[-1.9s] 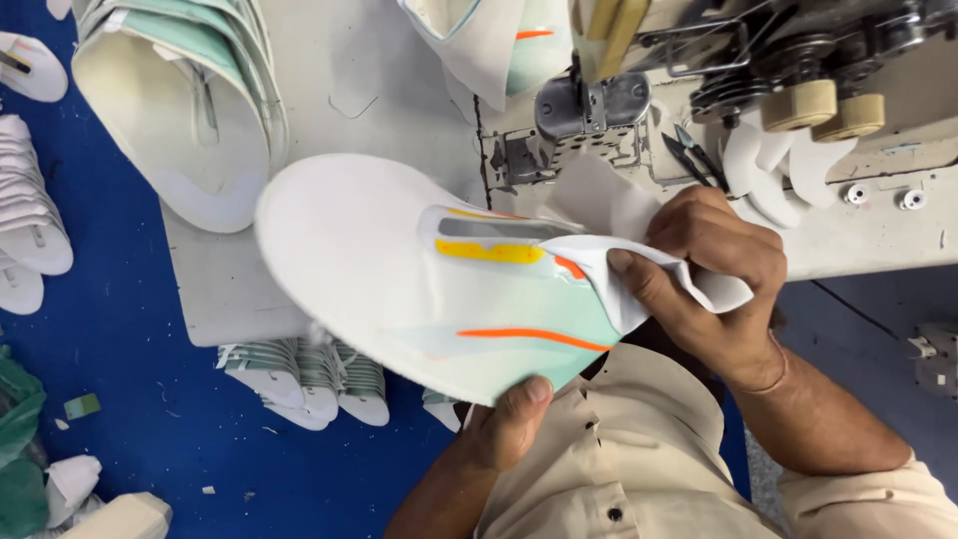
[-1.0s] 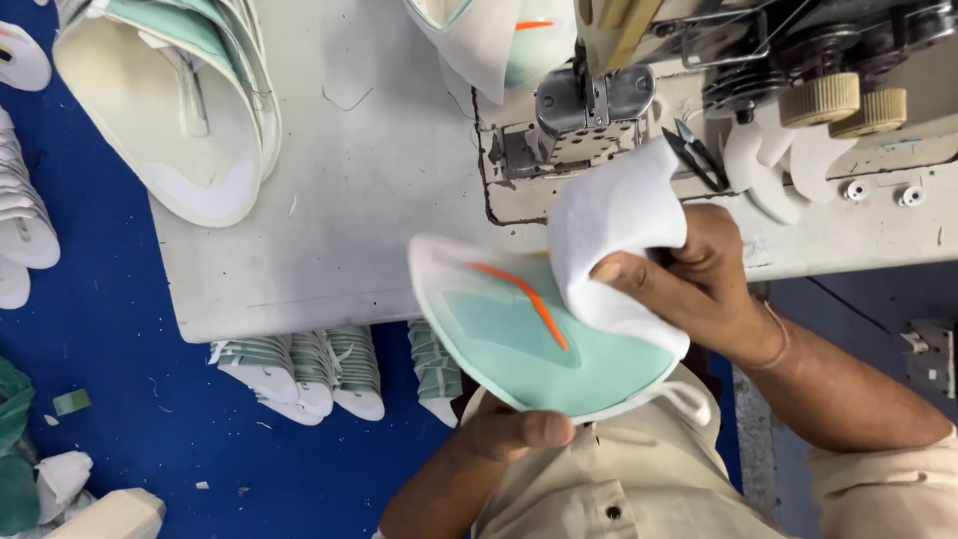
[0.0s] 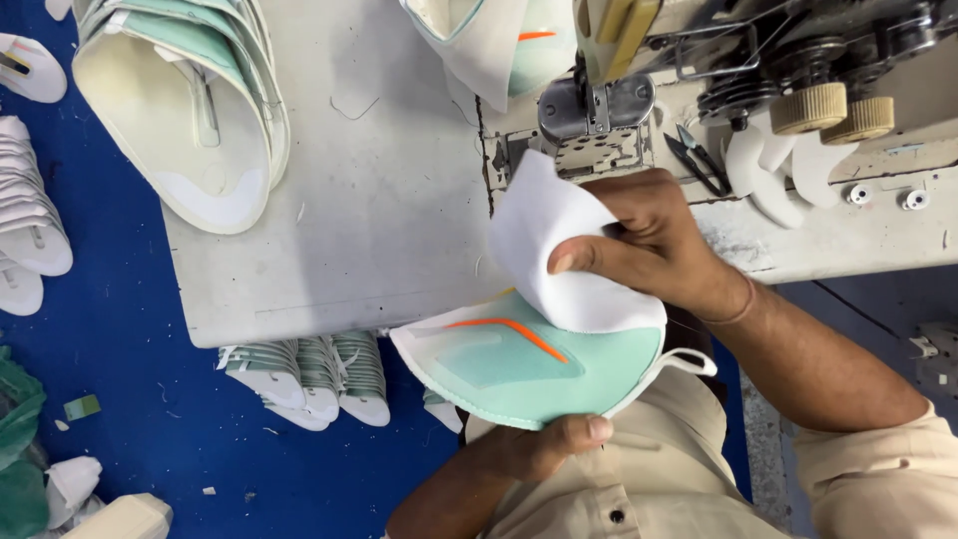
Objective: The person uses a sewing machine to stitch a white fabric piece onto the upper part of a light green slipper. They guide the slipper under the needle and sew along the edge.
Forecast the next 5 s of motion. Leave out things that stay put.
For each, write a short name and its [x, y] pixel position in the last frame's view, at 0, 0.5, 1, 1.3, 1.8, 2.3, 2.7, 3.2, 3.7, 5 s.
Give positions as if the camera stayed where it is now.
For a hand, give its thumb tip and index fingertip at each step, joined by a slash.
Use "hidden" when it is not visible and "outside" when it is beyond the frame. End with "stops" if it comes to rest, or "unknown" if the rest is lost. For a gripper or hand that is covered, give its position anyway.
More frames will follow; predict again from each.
light green and white shoe upper with attached white lining: [546, 317] [543, 316] [539, 311] [519, 309] [535, 317] [565, 321] [573, 339] [572, 329] [584, 323] [513, 310]
left hand: [594, 429]/[595, 425] [595, 415]/[593, 397] [527, 402]/[553, 316] [502, 399]/[511, 311] [465, 396]/[488, 303] [546, 391]/[556, 322] [507, 370]/[532, 267] [565, 417]/[599, 330] [523, 369]/[565, 297] [428, 360]/[484, 252]
right hand: [557, 267]/[551, 249] [535, 261]/[531, 251] [493, 247]/[500, 240] [551, 229]/[563, 229] [560, 188]/[563, 204] [577, 298]/[573, 247] [590, 292]/[576, 255] [565, 300]/[568, 260] [596, 267]/[584, 255] [565, 367]/[553, 294]

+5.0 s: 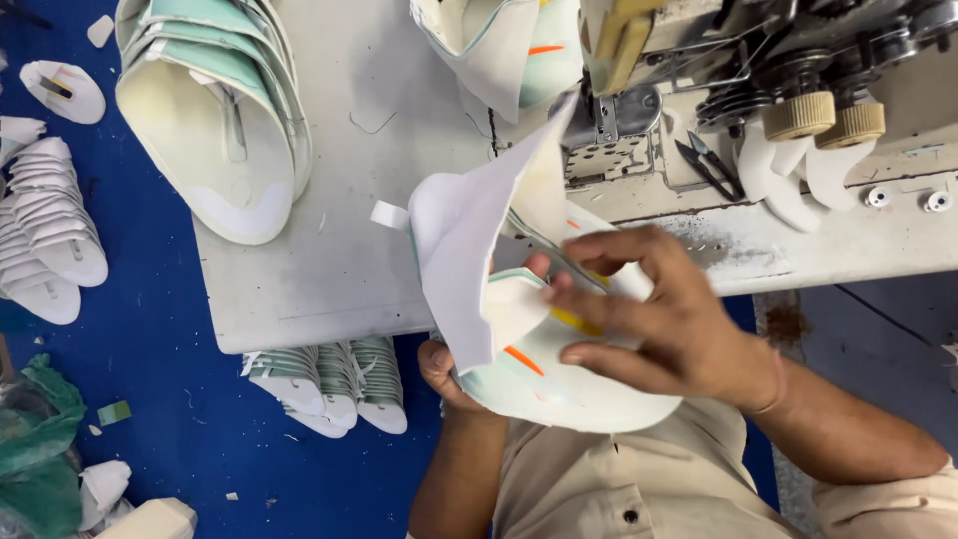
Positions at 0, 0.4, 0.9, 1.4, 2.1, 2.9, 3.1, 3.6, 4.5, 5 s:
light green and white shoe upper with attached white lining: [524, 307] [515, 299] [565, 290] [551, 290] [518, 282] [496, 283] [487, 295] [476, 305] [447, 334] [460, 313]
left hand: [442, 355]/[497, 253] [456, 380]/[486, 264] [486, 373]/[520, 305] [570, 386]/[547, 322] [563, 327]/[530, 282] [546, 305]/[503, 268] [553, 307]/[514, 270] [525, 310]/[503, 266] [478, 304]/[511, 267] [506, 294]/[548, 249]
right hand: [574, 362]/[562, 290] [599, 367]/[572, 279] [639, 300]/[604, 222] [655, 297]/[607, 259] [589, 308]/[584, 262] [605, 324]/[612, 304] [608, 357]/[602, 329] [547, 345]/[534, 309] [544, 388]/[533, 378] [513, 369]/[496, 336]

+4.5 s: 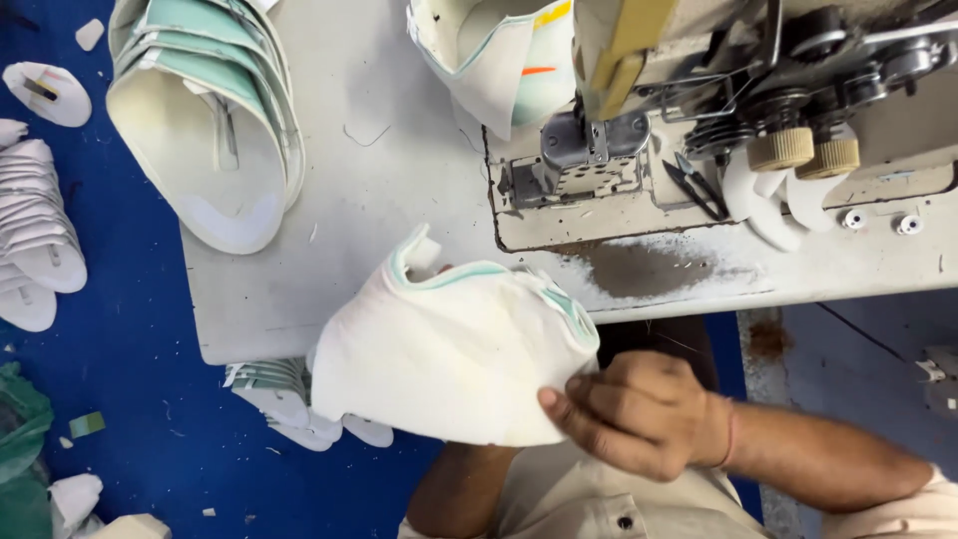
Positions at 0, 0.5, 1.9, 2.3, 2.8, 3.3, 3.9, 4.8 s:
light green and white shoe upper with attached white lining: [457, 344] [472, 324] [530, 302] [498, 294] [500, 220] [485, 200] [489, 220] [519, 160]
left hand: [487, 313]/[522, 277] [518, 306]/[562, 260] [406, 313]/[412, 289] [493, 370]/[515, 323] [542, 340]/[534, 305] [528, 327]/[521, 294] [501, 338]/[496, 305] [535, 253]/[531, 243]
right hand: [555, 403]/[547, 394] [527, 385]/[514, 352] [685, 349]/[683, 341] [636, 422]/[600, 298] [601, 365]/[597, 331] [592, 299]/[580, 290] [597, 345]/[589, 339] [604, 236]/[599, 244]

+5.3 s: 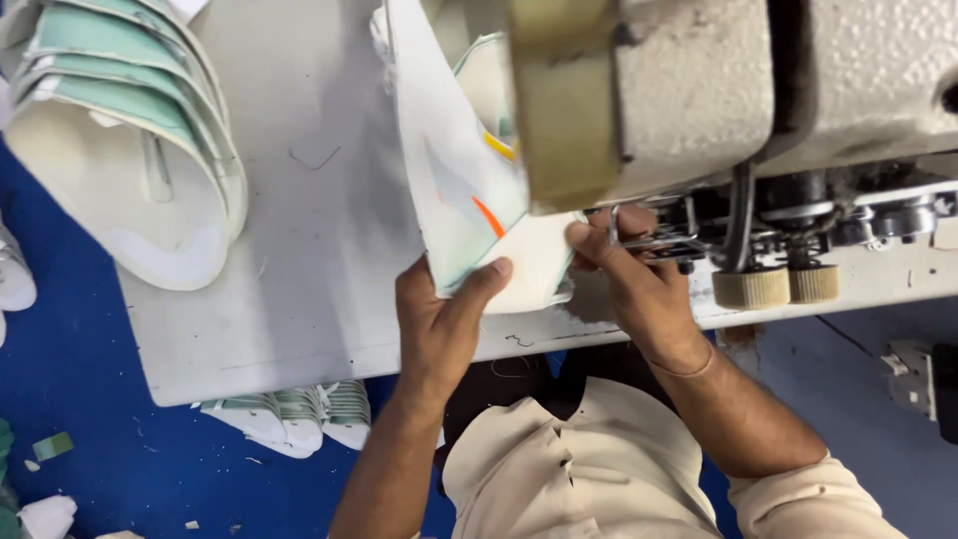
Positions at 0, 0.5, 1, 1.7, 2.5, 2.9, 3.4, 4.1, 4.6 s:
light green and white shoe upper with attached white lining: [472, 180] [476, 157] [466, 185] [475, 197] [442, 169] [452, 192] [496, 242] [497, 234] [498, 212]
left hand: [495, 268]/[495, 246] [476, 226]/[482, 199] [476, 214]/[479, 195] [481, 201]/[491, 177] [479, 237]/[474, 218] [511, 256]/[501, 237] [541, 273]/[530, 259] [536, 257]/[524, 247] [526, 228]/[517, 218]
right hand: [580, 237]/[577, 243] [566, 229]/[560, 234] [569, 213]/[566, 224] [612, 246]/[579, 212] [590, 250]/[596, 226] [579, 270]/[553, 260] [608, 305]/[602, 274] [613, 295]/[605, 258] [617, 272]/[615, 251]

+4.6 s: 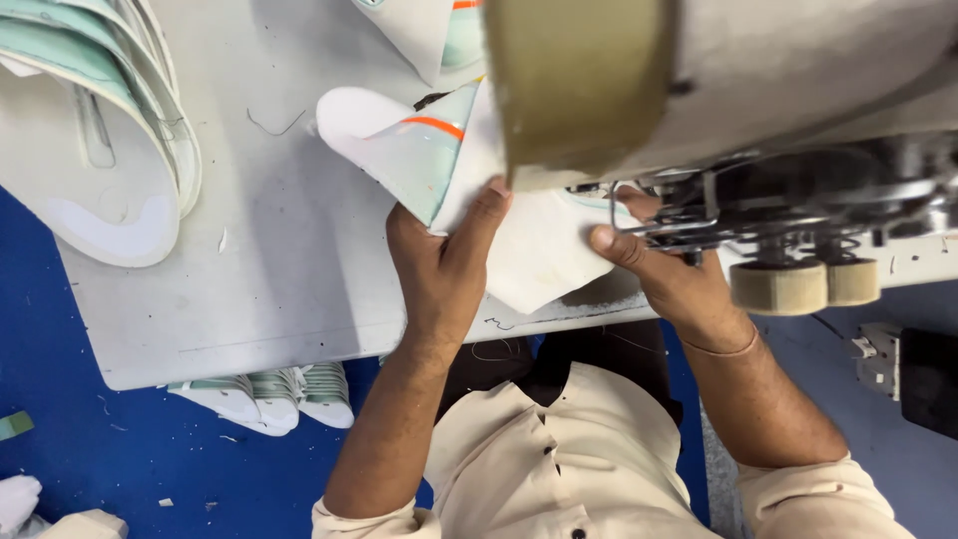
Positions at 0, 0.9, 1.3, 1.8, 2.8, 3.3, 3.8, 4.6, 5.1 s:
light green and white shoe upper with attached white lining: [472, 172] [473, 146] [469, 143] [475, 142] [474, 122] [489, 199] [490, 195] [457, 109] [448, 124]
left hand: [501, 189]/[491, 178] [520, 188]/[467, 142] [499, 159]/[469, 107] [503, 115]/[491, 49] [516, 177]/[443, 59] [514, 159]/[429, 33] [509, 139]/[448, 10] [503, 139]/[392, 75] [536, 193]/[483, 104]
right hand: [600, 238]/[598, 216] [596, 210]/[583, 200] [597, 199]/[598, 242] [586, 190]/[551, 218] [605, 225]/[567, 191] [597, 232]/[575, 194] [599, 219]/[582, 182] [612, 208]/[586, 154] [614, 236]/[581, 189]

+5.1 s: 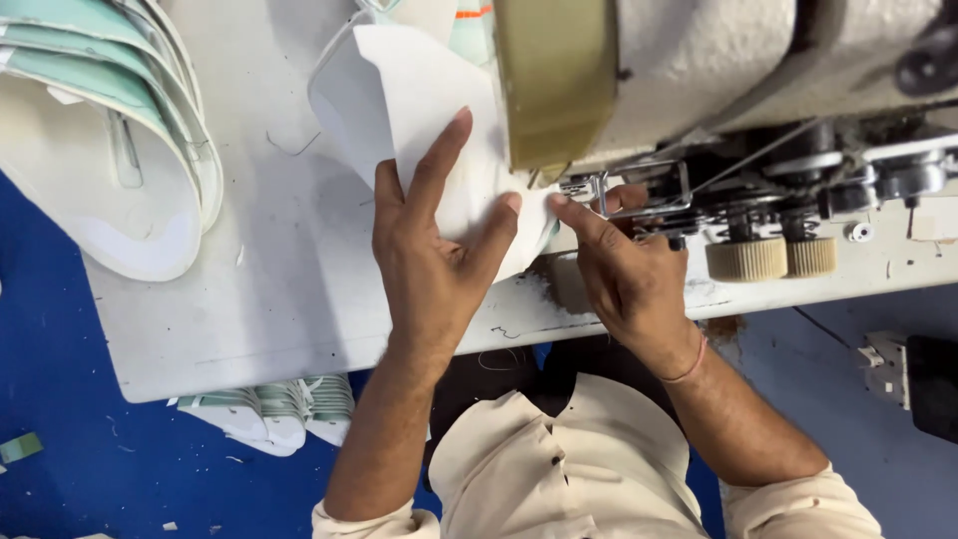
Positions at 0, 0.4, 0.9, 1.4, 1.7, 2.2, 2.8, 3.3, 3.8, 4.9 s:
light green and white shoe upper with attached white lining: [434, 142] [433, 141] [424, 137] [426, 148] [422, 142] [413, 162] [416, 211] [437, 197] [475, 225] [485, 222]
left hand: [516, 202]/[464, 123] [511, 177]/[454, 104] [503, 169]/[447, 94] [515, 205]/[460, 108] [503, 195]/[454, 103] [526, 209]/[443, 130] [540, 213]/[493, 176] [547, 210]/[483, 165] [520, 219]/[494, 163] [520, 227]/[476, 161]
right hand: [595, 242]/[559, 198] [588, 241]/[563, 189] [589, 237]/[555, 191] [592, 251]/[557, 199] [596, 240]/[558, 195] [597, 226]/[595, 236] [598, 252]/[616, 224] [573, 210]/[493, 197] [607, 225]/[577, 203] [605, 242]/[626, 206]

